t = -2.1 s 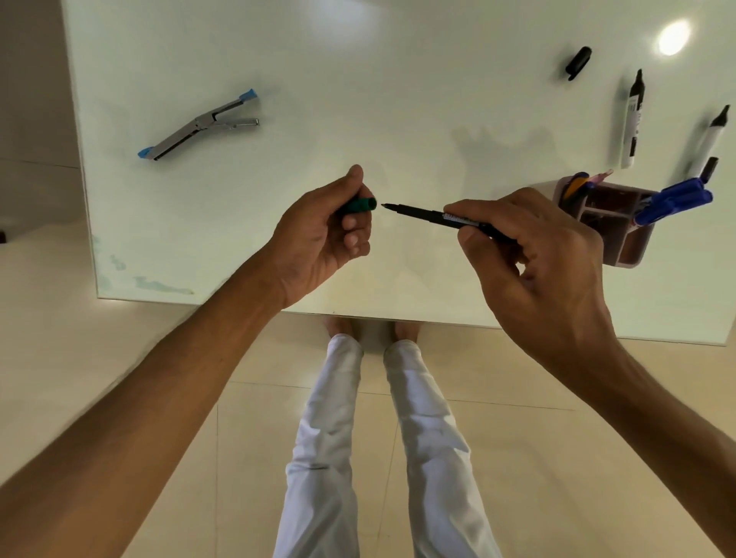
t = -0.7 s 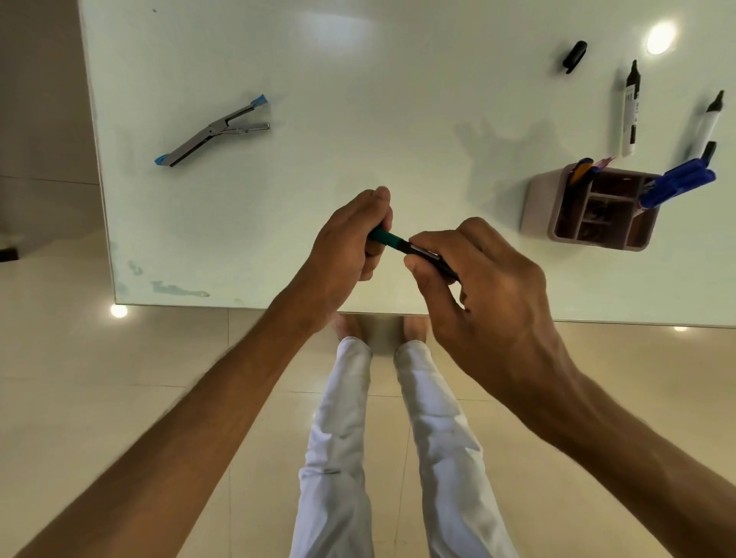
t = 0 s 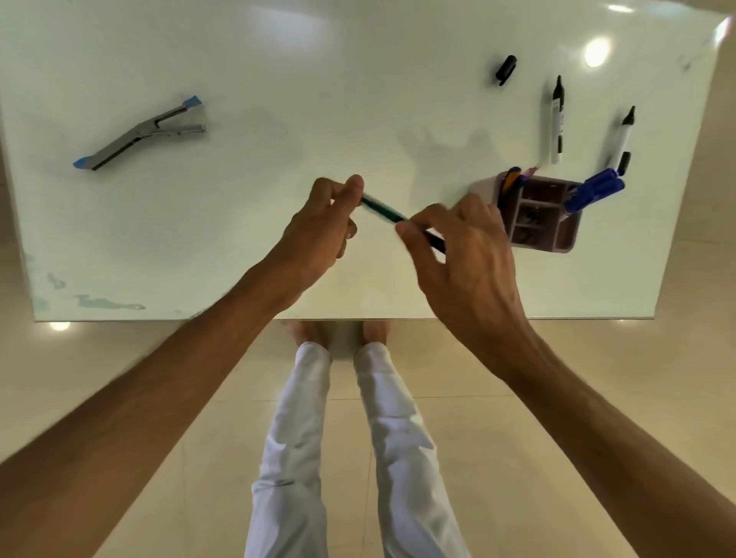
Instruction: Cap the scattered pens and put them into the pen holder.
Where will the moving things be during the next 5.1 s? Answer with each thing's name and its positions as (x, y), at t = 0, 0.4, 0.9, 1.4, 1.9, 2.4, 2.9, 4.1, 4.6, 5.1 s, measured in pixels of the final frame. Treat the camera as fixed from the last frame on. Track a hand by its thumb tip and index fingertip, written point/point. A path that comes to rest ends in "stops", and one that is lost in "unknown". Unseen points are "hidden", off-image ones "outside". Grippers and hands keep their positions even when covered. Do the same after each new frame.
dark green pen: (416, 230) (562, 188) (516, 200) (509, 194) (515, 200) stops
green pen cap: (381, 208) (612, 171) (536, 182) (522, 190) stops
metal stapler with blue tips: (145, 129) (145, 129) (145, 129) (145, 129) (152, 142) (267, 224) (351, 232) (401, 229) (512, 240) (587, 210)
left hand: (356, 179)/(358, 208) (330, 185)/(340, 215) (315, 198)/(331, 226) (239, 205)/(221, 195) (163, 188)/(139, 155) (250, 232)/(252, 229) (339, 246)/(336, 240) (390, 211)/(401, 225) (398, 207)/(405, 229) (364, 197)/(376, 213)
right hand: (409, 219)/(418, 223) (562, 181)/(551, 195) (545, 183)/(544, 185) (504, 187)/(510, 172) (440, 184)/(439, 173) (404, 208)/(420, 188) (394, 222)/(414, 181) (398, 277)/(447, 208) (501, 250)/(525, 231) (596, 211)/(601, 206)

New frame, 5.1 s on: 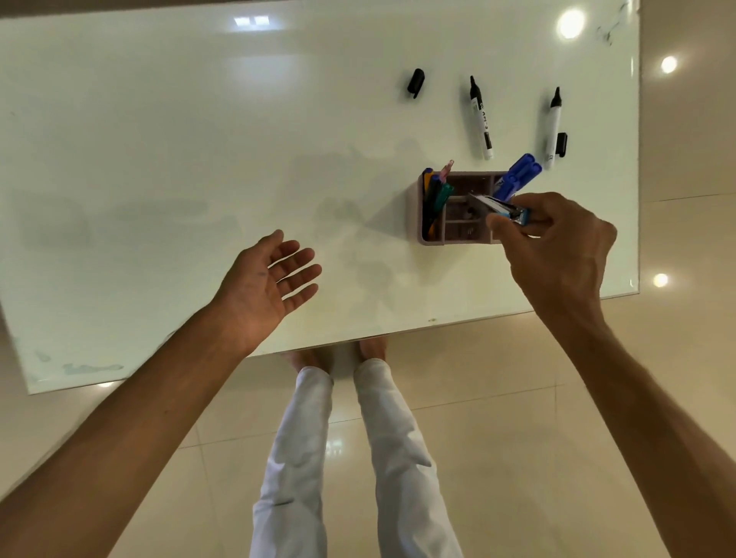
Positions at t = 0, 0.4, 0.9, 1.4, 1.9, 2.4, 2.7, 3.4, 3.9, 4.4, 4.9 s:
metal stapler with blue tips: (498, 208) (486, 219) (460, 232) (467, 232) (483, 213) (461, 217) stops
white marker with black tip: (481, 117) (481, 117) (481, 117) (481, 117) (481, 117) (481, 117) (481, 117) (471, 71) (427, 72) (337, 159) (376, 235)
black marker cap: (415, 83) (415, 83) (415, 83) (415, 83) (415, 83) (415, 83) (415, 83) (415, 83) (398, 89) (284, 188) (286, 208)
left hand: (284, 235)/(300, 248) (297, 229)/(313, 242) (300, 223)/(317, 236) (304, 228)/(321, 241) (296, 229)/(313, 240) (287, 227)/(303, 238) (264, 219)/(281, 229) (251, 215)/(268, 225) (234, 220)/(251, 229) (269, 188)/(281, 187) (264, 196)/(275, 200)
right hand: (504, 208)/(514, 201) (489, 207)/(497, 201) (500, 210)/(495, 206) (487, 232)/(479, 219) (521, 212)/(513, 201) (523, 103)/(515, 90) (459, 110)/(480, 97) (442, 76)/(454, 94) (392, 93)/(406, 99) (294, 189)/(295, 183) (344, 203)/(339, 213)

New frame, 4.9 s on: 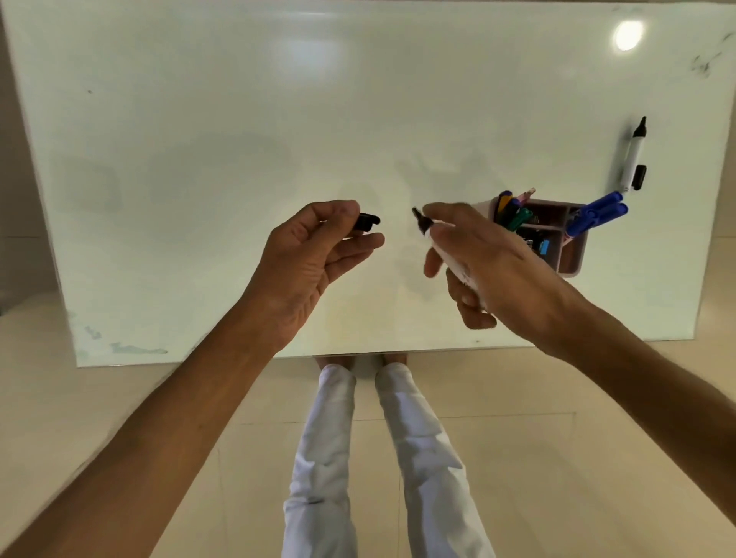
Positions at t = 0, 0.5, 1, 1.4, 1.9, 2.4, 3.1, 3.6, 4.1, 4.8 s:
white marker with black tip: (453, 260) (437, 296) (474, 315) (512, 287) (574, 203) (548, 212) stops
black marker cap: (363, 222) (390, 260) (436, 285) (487, 265) (625, 197) (583, 203) stops
white marker with black tip: (633, 154) (633, 154) (633, 154) (633, 154) (633, 154) (633, 154) (633, 154) (612, 216) (698, 328) (669, 257)
black marker cap: (638, 177) (638, 177) (638, 177) (638, 177) (638, 177) (638, 177) (638, 177) (640, 184) (669, 189) (638, 214)
left hand: (348, 210)/(356, 214) (383, 251)/(388, 253) (425, 274)/(433, 281) (465, 262)/(475, 255) (381, 244)/(402, 260) (413, 241)/(429, 258) (696, 153)/(686, 141) (646, 201)/(655, 188) (683, 204)/(679, 194) (668, 210)/(646, 210)
right hand: (436, 229)/(423, 235) (429, 290)/(409, 264) (446, 299)/(453, 277) (504, 279)/(512, 291) (604, 202)/(602, 200) (622, 227)/(614, 223) (640, 193)/(650, 194) (621, 238)/(620, 242) (706, 364)/(711, 360) (733, 307)/(734, 292)

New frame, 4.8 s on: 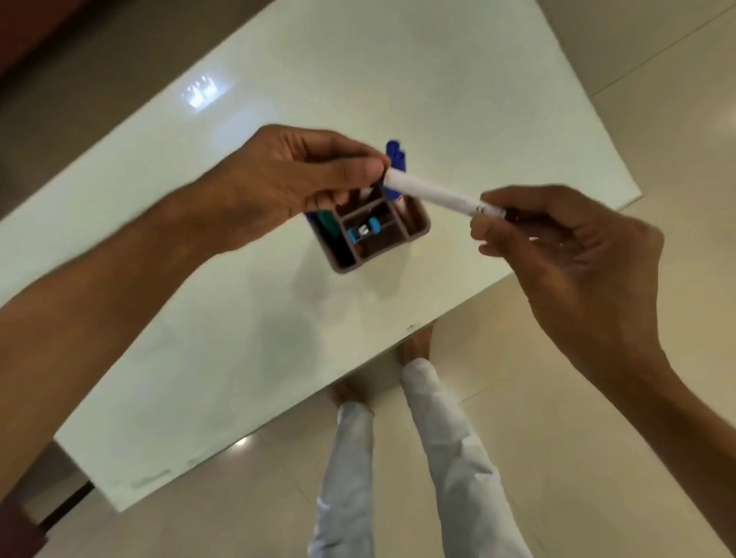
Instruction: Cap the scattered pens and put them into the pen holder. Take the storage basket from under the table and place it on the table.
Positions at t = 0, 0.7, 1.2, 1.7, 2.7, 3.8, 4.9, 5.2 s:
white marker with black tip: (431, 193) (300, 265) (383, 173) (356, 205) (356, 205) hidden hidden hidden
black marker cap: (377, 174) (253, 256) (409, 145) (365, 192) stops
gray perforated storage basket: hidden hidden hidden hidden hidden (251, 380) outside outside
left hand: (370, 166)/(378, 167) (257, 215)/(251, 261) (142, 193)/(199, 219) (169, 233)/(215, 254) (184, 424)/(217, 426) (237, 415)/(227, 410) outside outside
right hand: (489, 218)/(496, 196) (298, 303)/(313, 306) (346, 197)/(355, 198) (391, 201)/(388, 192) (426, 270)/(430, 270) (304, 339)/(309, 311) (365, 476)/(367, 506) (312, 534)/(306, 545)

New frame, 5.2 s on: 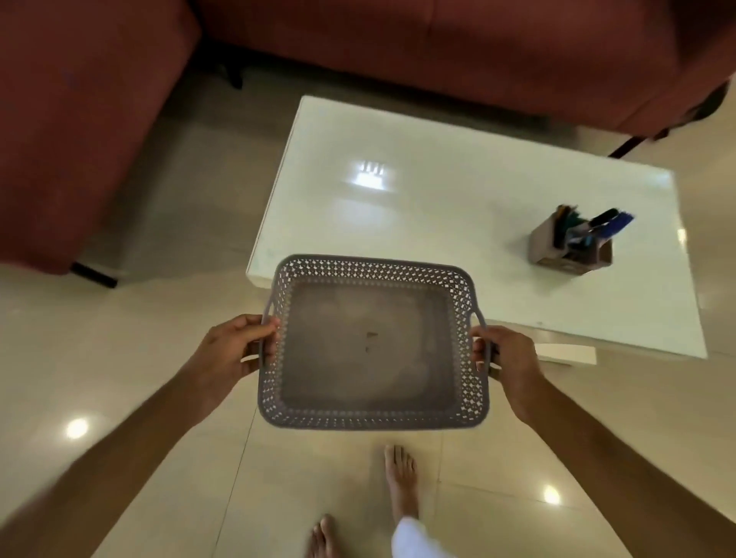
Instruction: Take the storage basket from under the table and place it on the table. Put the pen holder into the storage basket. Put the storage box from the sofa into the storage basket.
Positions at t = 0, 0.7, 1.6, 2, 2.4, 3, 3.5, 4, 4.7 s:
metal stapler with blue tips: (581, 240) (581, 240) (581, 240) (548, 190) (455, 178) (374, 232) (373, 238) (372, 224) (372, 224)
black marker cap: (605, 216) (605, 216) (605, 216) (559, 155) (449, 141) (354, 204) (353, 211) (351, 188) hidden
black marker cap: (599, 221) (599, 221) (599, 221) (561, 167) (454, 156) (363, 219) (363, 226) (360, 206) hidden
pink pen holder: (570, 244) (570, 244) (570, 242) (534, 190) (444, 178) (369, 226) (368, 230) stops
gray perforated storage basket: (373, 343) (405, 240) (411, 253) stops
left hand: (274, 334)/(280, 331) (341, 203)/(344, 208) (346, 194)/(343, 196) (343, 196)/(340, 195) (342, 205)/(339, 202) (337, 223)/(336, 222) (336, 223)/(334, 225) (306, 198)/(307, 203) outside
right hand: (480, 333)/(467, 338) (502, 239)/(491, 232) (549, 252)/(545, 254) (538, 216)/(526, 217) (454, 205)/(447, 203) (383, 245)/(383, 248) (381, 254)/(383, 255) (401, 213)/(405, 217) outside

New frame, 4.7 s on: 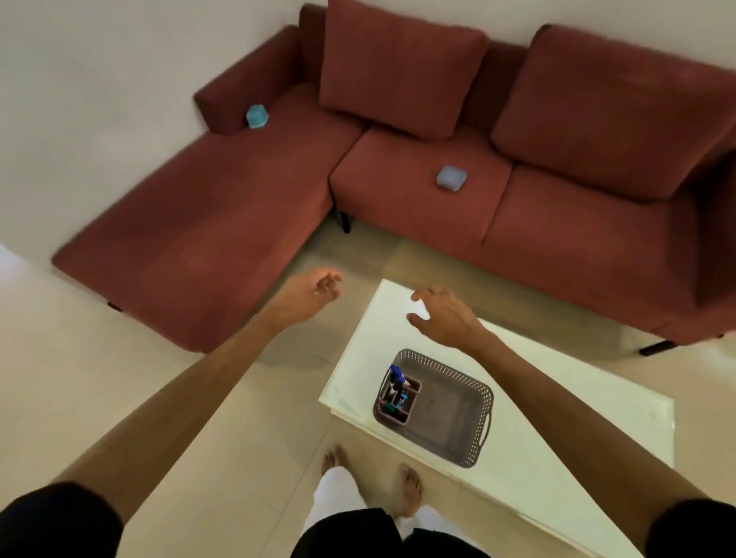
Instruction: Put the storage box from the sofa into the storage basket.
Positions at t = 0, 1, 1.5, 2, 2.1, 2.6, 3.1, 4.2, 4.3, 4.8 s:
turquoise storage box with pale lid: (256, 116) (256, 116) (256, 116) (256, 116) (256, 116) (256, 116) (256, 117) (278, 105) (287, 117) (370, 184)
left hand: (335, 292)/(337, 283) (157, 245)/(163, 241) (178, 194)/(183, 192) (192, 118)/(194, 119) (194, 108)/(196, 107) (220, 78)/(217, 71) (232, 98)/(226, 86) (245, 90)/(248, 90) (260, 88)/(266, 88) (355, 171)/(363, 175)
right hand: (408, 314)/(413, 296) (228, 259)/(236, 255) (234, 195)/(240, 196) (251, 118)/(254, 122) (251, 110)/(253, 113) (251, 101)/(254, 99) (243, 118)/(258, 106) (281, 90)/(278, 101) (288, 98)/(285, 113) (383, 167)/(377, 190)

